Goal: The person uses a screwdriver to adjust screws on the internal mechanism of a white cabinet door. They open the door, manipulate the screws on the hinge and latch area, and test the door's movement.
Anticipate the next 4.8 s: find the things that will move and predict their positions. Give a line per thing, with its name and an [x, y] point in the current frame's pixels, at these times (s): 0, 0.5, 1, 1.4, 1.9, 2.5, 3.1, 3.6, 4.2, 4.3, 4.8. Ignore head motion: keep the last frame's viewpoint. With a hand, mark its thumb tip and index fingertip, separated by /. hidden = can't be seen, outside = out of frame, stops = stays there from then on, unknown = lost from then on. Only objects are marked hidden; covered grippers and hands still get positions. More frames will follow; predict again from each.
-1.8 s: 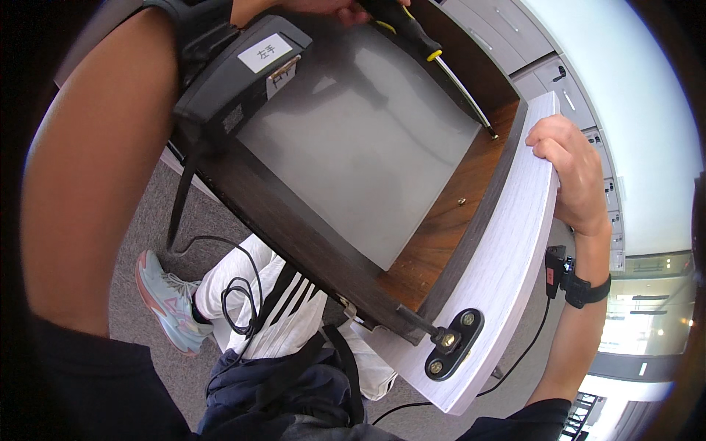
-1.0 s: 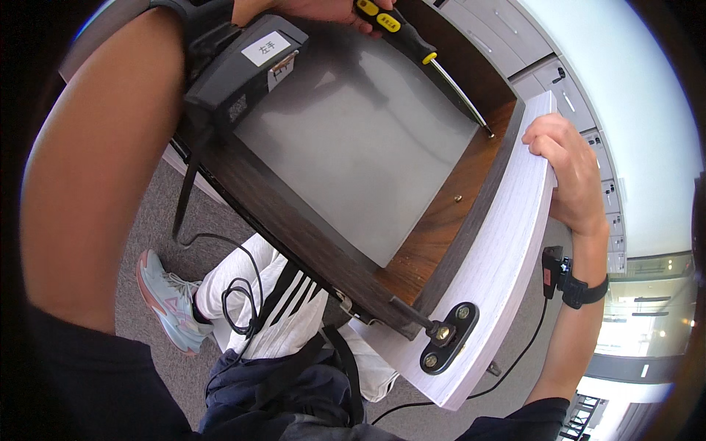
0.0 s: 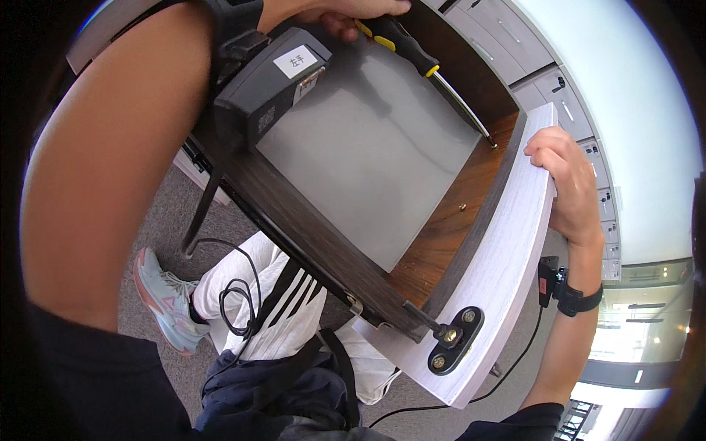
black and yellow screwdriver: [424, 63] [424, 60] [426, 55] [422, 48] [424, 55] [435, 56] [425, 61] [436, 53] outside hidden outside
left hand: [403, 17]/[384, 35] [407, 9]/[396, 29] [418, 2]/[404, 27] outside/[385, 21] [395, 4]/[381, 25] [392, 8]/[381, 27] [384, 12]/[368, 28] outside/[389, 13] unknown
right hand: [522, 186]/[532, 154] [522, 184]/[534, 150] [521, 180]/[533, 150] [518, 178]/[533, 148] [519, 184]/[531, 151] [523, 185]/[534, 151] [520, 179]/[534, 152] [518, 182]/[534, 156] [554, 200]/[582, 149] [590, 232]/[627, 185] [406, 432]/[406, 423]

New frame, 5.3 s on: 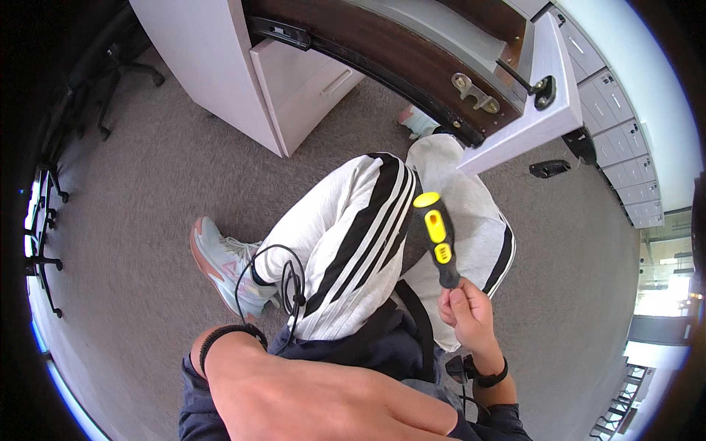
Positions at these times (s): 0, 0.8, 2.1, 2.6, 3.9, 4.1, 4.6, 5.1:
black and yellow screwdriver: [441, 251] [364, 270] [378, 264] [386, 262] [415, 246] [418, 245] [424, 273] [385, 274]
left hand: outside [352, 290]/[348, 255] [414, 218]/[425, 220] [421, 210]/[432, 217] [437, 212]/[449, 202] [443, 208]/[453, 199] [462, 198]/[464, 207] [399, 114]/[402, 72]
right hand: [451, 289]/[443, 300] [441, 309]/[438, 251] [342, 345]/[338, 316] [342, 348]/[335, 316] [353, 363]/[350, 330] [353, 372]/[327, 342] [387, 400]/[324, 369] [350, 382]/[285, 325]

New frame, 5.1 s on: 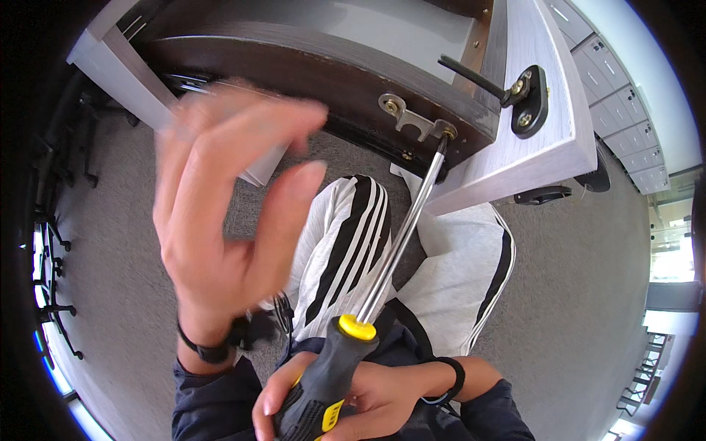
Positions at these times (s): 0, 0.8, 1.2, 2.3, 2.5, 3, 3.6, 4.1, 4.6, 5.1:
black and yellow screwdriver: [351, 340] [456, 261] [451, 247] [458, 230] [450, 224] [460, 218] [484, 203] [492, 193] [487, 179] [475, 168]
left hand: [318, 172]/[311, 109] [410, 52]/[415, 22] [420, 48]/[420, 17] [474, 259]/[420, 271] [464, 248]/[425, 265] [478, 206]/[454, 247] [464, 155]/[480, 229] [492, 167]/[481, 214] [501, 157]/[486, 217] [489, 139]/[454, 187]
right hand: outside/[255, 401] [466, 376]/[385, 347] [438, 367]/[372, 326] [470, 340]/[376, 299] [457, 351]/[373, 303] [453, 347]/[388, 294] [528, 316]/[400, 286] [523, 271]/[402, 273] [539, 279]/[413, 248] [492, 256]/[381, 243]

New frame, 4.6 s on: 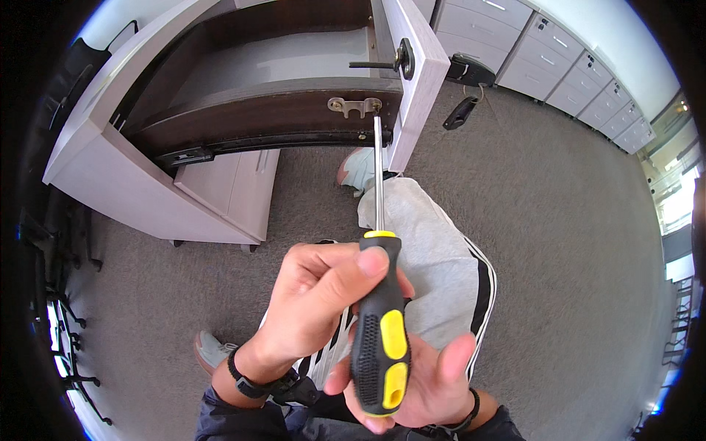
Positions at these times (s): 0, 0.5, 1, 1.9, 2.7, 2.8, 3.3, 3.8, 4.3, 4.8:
black and yellow screwdriver: [381, 259] [370, 249] [371, 248] [363, 247] [363, 246] [364, 247] [351, 249] [369, 244] [378, 250] [372, 247]
left hand: [370, 247]/[397, 290] [369, 222]/[356, 270] [369, 173]/[312, 69] [376, 194]/[314, 75] [374, 180]/[316, 76] [374, 181]/[316, 76] [372, 183]/[316, 74] [377, 171]/[320, 73] [360, 103]/[320, 78] [357, 103]/[321, 76]
right hand: [454, 346]/[330, 329] [400, 329]/[305, 327] [411, 339]/[315, 335] [397, 316]/[309, 294] [395, 330]/[306, 295] [397, 330]/[310, 296] [376, 332]/[311, 293] [377, 332]/[338, 312] [425, 331]/[329, 298] [444, 329]/[325, 281]

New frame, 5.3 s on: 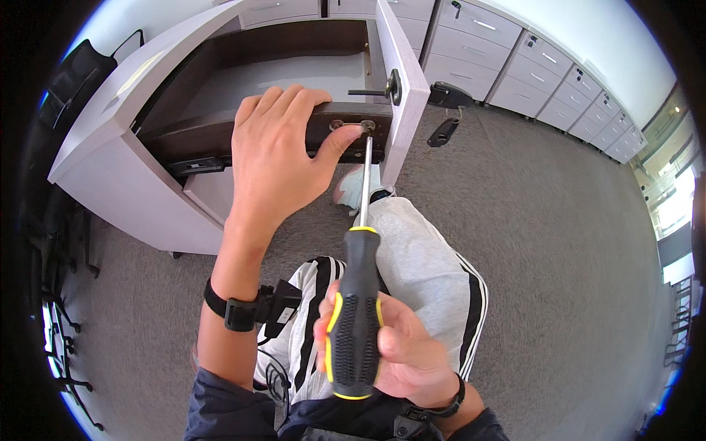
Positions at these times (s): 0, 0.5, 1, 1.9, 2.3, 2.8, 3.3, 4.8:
black and yellow screwdriver: [361, 254] [363, 258] [344, 255] [360, 257] [364, 250] [359, 250] [362, 251] [370, 237]
left hand: [356, 127]/[321, 101] [357, 130]/[321, 102] [354, 128]/[321, 105] [353, 176]/[328, 100] [348, 135]/[328, 98] [339, 204]/[340, 206] [344, 218]/[390, 252] [381, 195]/[393, 224]
right hand: [391, 335]/[322, 292] [401, 309]/[318, 292] [362, 329]/[291, 308] [394, 317]/[309, 308] [387, 310]/[322, 306] [386, 301]/[324, 302] [393, 313]/[302, 311] [411, 279]/[317, 272]

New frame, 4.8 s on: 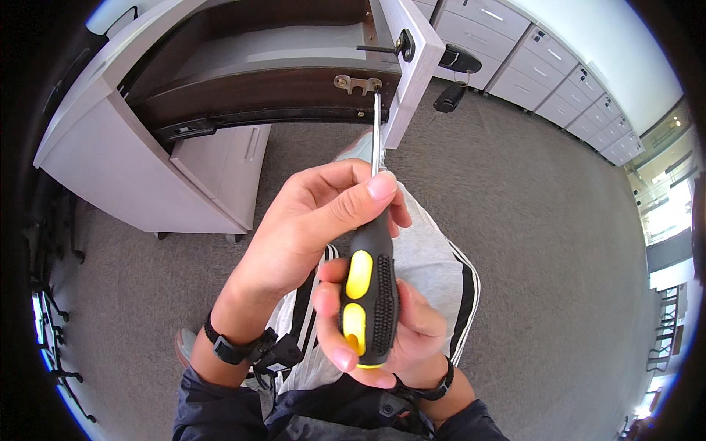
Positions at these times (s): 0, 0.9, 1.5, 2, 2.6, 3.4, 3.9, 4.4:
black and yellow screwdriver: [373, 220] [376, 205] [377, 200] [369, 198] [382, 195] [369, 179] [382, 262] [480, 224]
left hand: [388, 174]/[398, 207] [377, 168]/[394, 176] [367, 168]/[399, 170] [365, 155]/[386, 172] [367, 153]/[395, 170] [355, 158]/[386, 161] [295, 219]/[292, 191] [120, 149]/[90, 164]
right hand: [416, 269]/[310, 258] [417, 247]/[333, 248] [414, 257]/[353, 250] [406, 252]/[347, 248] [427, 244]/[347, 245] [397, 253]/[355, 254] [366, 326]/[355, 318] [449, 258]/[438, 251]

